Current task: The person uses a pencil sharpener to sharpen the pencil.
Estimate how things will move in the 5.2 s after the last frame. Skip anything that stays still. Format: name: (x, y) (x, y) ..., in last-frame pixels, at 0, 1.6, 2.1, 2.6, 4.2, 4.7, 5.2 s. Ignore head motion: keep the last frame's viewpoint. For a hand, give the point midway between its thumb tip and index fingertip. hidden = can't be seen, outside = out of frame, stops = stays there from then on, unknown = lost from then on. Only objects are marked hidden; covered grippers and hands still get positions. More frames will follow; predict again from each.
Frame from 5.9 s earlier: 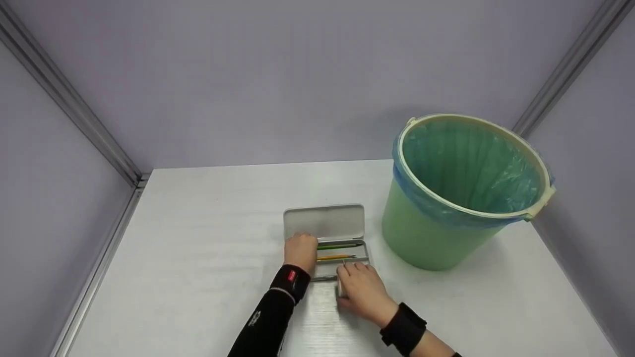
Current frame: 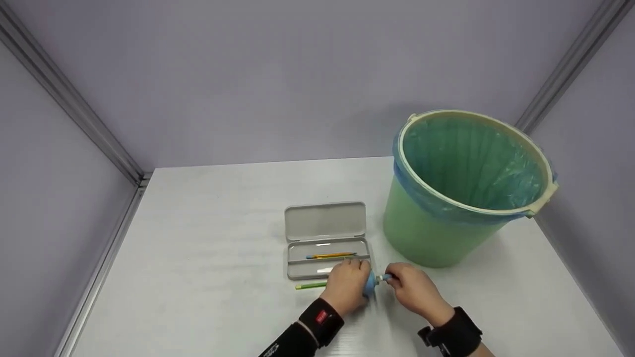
right hand: (386, 278) (384, 300) (387, 292) (385, 262) unknown

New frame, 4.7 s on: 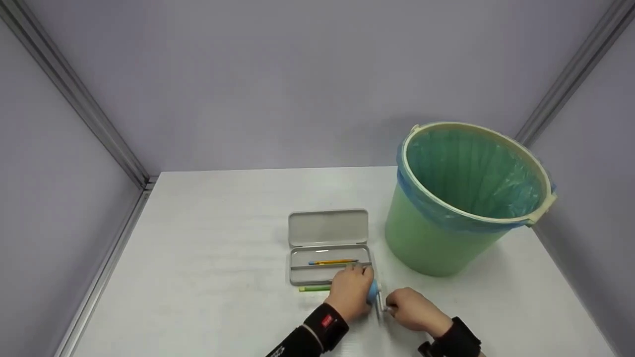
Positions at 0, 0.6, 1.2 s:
right hand: (387, 309) (390, 281) (381, 270)

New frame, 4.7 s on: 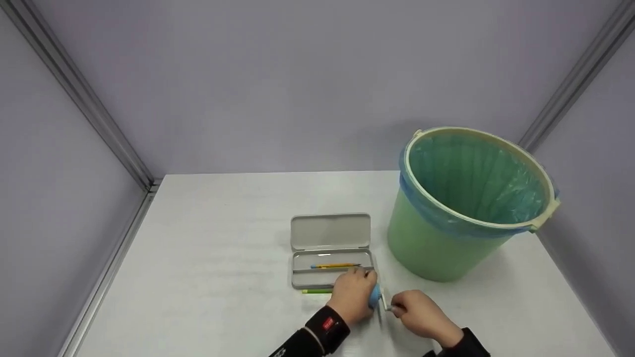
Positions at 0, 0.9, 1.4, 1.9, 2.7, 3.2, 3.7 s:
right hand: (391, 309) (385, 275) (389, 301) (390, 312) (386, 276) unknown

